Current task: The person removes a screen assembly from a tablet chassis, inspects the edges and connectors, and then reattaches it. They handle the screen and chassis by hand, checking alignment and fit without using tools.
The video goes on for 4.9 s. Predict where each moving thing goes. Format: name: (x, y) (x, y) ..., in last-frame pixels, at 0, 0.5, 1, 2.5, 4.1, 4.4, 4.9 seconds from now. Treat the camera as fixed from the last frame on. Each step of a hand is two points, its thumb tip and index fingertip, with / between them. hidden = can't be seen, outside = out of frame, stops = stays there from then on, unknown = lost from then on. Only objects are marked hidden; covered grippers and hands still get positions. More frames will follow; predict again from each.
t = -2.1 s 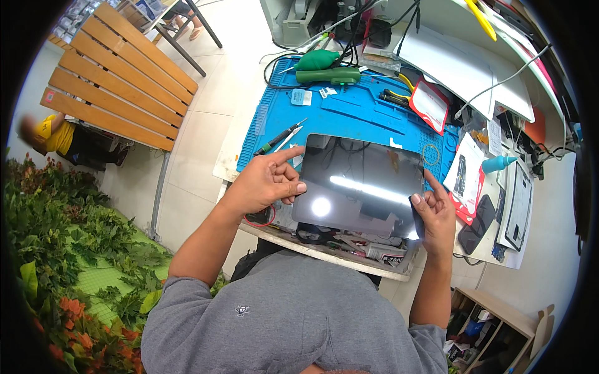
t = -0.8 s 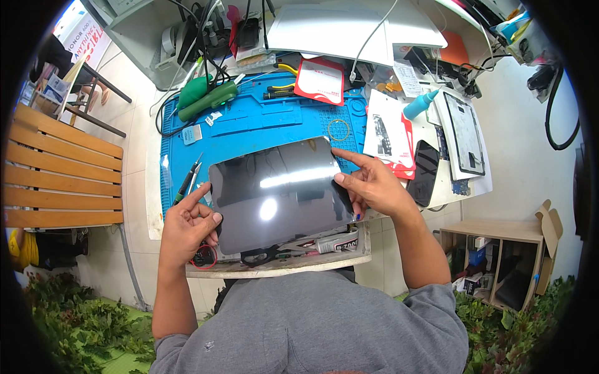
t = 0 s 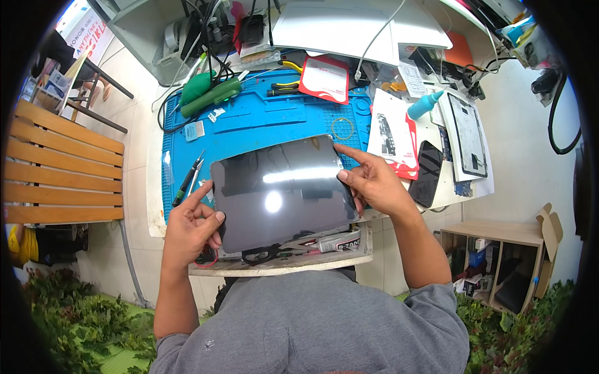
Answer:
right hand: (338, 174)/(336, 150) (341, 173)/(343, 147) (354, 227)/(356, 192) (356, 223)/(353, 196) (351, 224)/(355, 195) (345, 230)/(353, 189) (347, 229)/(353, 189)

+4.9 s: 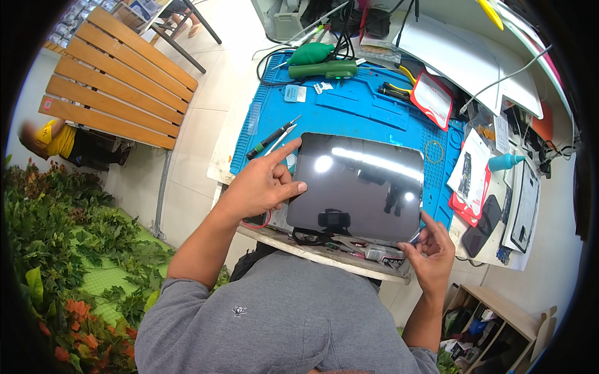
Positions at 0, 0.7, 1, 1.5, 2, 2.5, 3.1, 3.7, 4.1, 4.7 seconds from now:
left hand: (305, 190)/(297, 146) (302, 188)/(296, 144) (304, 187)/(297, 144) (305, 181)/(298, 146) (304, 182)/(299, 143) (299, 241)/(304, 170) (302, 235)/(304, 203) (300, 214)/(296, 182) (296, 219)/(296, 185) (281, 210)/(293, 200)
right hand: (399, 247)/(421, 212) (399, 197)/(398, 167) (366, 159)/(349, 138) (359, 158)/(349, 137) (358, 161)/(351, 138) (358, 161)/(350, 137) (360, 160)/(351, 136) (374, 148)/(352, 132) (430, 188)/(430, 165) (422, 234)/(422, 219)

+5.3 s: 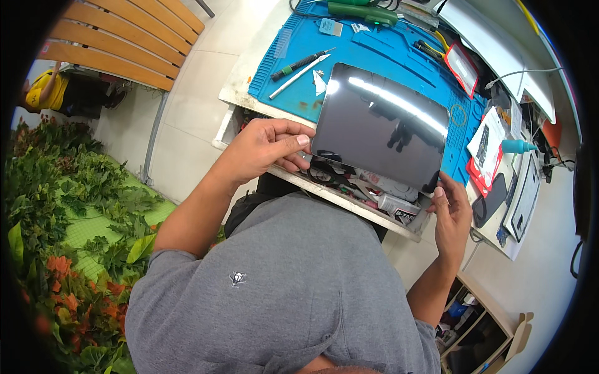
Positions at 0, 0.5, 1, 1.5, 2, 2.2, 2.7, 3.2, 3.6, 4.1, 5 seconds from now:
glossy black tablet screen assembly: (379, 127) (384, 129) (391, 135) stops
left hand: (307, 138)/(313, 136) (322, 84)/(324, 72) (396, 99)/(393, 77) (411, 85)/(398, 75) (442, 95)/(423, 90) (451, 99)/(430, 94) (454, 95)/(431, 91) (461, 99)/(436, 93) (456, 100)/(426, 96) (459, 106)/(426, 99) (460, 104)/(430, 100)
right hand: (439, 187)/(439, 174) (429, 195)/(435, 180) (412, 208)/(430, 187) (418, 205)/(426, 186) (419, 203)/(426, 184) (418, 203)/(426, 184) (419, 202)/(425, 182) (416, 199)/(426, 180) (416, 199)/(426, 180) (417, 199)/(426, 180) (429, 190)/(427, 176)

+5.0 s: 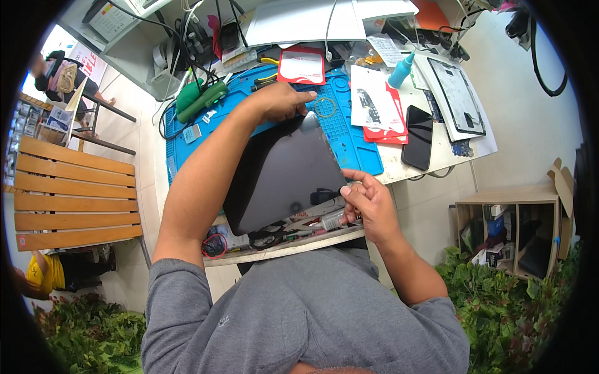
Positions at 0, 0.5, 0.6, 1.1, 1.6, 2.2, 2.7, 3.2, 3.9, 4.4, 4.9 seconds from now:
glossy black tablet screen assembly: (284, 173) (278, 171) (278, 172) (276, 174) (268, 170) (254, 142) (252, 139) (252, 137) (258, 144) stops
left hand: (321, 95)/(301, 114) (270, 156)/(253, 134) (261, 209)/(249, 167) (256, 231)/(249, 206) (226, 201)/(227, 190) (213, 170)/(207, 164) (210, 167)/(207, 159) (206, 166)/(198, 157) (201, 180)/(196, 168) (202, 191)/(200, 178) (200, 190)/(196, 178)
right hand: (344, 188)/(341, 176) (346, 177)/(346, 170) (348, 175)/(349, 169) (349, 167)/(351, 152) (348, 156)/(341, 144) (361, 84)/(330, 101) (352, 85)/(327, 100) (349, 83)/(322, 99) (344, 98)/(321, 109) (342, 113)/(323, 121) (337, 112)/(318, 121)

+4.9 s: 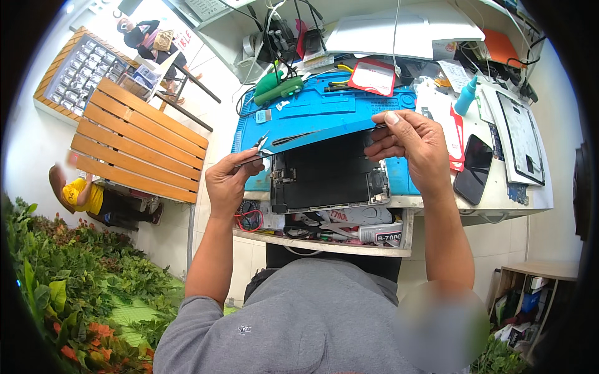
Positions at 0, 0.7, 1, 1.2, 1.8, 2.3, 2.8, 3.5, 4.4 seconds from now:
glossy black tablet screen assembly: (316, 136) (316, 139) (316, 137) (316, 138) (316, 138) (318, 142) (312, 128) (319, 111) (318, 109)
left hand: (256, 162)/(256, 151) (258, 163)/(257, 151) (257, 161)/(257, 149) (256, 164)/(257, 152) (257, 163)/(257, 151) (258, 164)/(256, 153) (255, 140)/(256, 131) (268, 114)/(269, 106) (278, 148)/(263, 114)
right hand: (390, 114)/(374, 122) (394, 120)/(379, 126) (393, 118)/(377, 124) (394, 119)/(376, 125) (394, 121)/(376, 127) (392, 133)/(380, 129) (384, 104)/(387, 102) (370, 96)/(369, 80) (366, 93)/(365, 78)

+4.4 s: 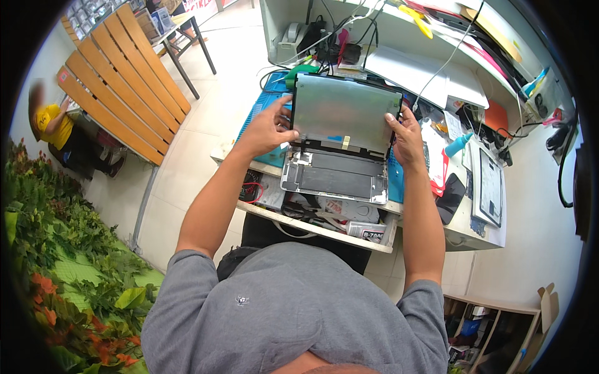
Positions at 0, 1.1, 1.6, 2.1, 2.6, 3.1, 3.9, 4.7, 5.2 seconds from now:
glossy black tablet screen assembly: (343, 112) (344, 114) (344, 115) (344, 115) (344, 115) (344, 115) (344, 115) (343, 114) (334, 166)
left hand: (297, 132)/(292, 97) (310, 145)/(307, 134) (314, 145)/(309, 140) (322, 142)/(316, 138) (320, 141)/(317, 139) (321, 141)/(318, 140) (320, 141)/(318, 134) (291, 119)/(289, 108) (261, 137)/(276, 126)
right hand: (386, 115)/(387, 102) (386, 115)/(388, 102) (386, 115)/(387, 103) (386, 115)/(387, 103) (386, 115)/(386, 103) (386, 115)/(387, 102) (388, 115)/(388, 103) (390, 120)/(391, 105) (393, 179)/(403, 167)

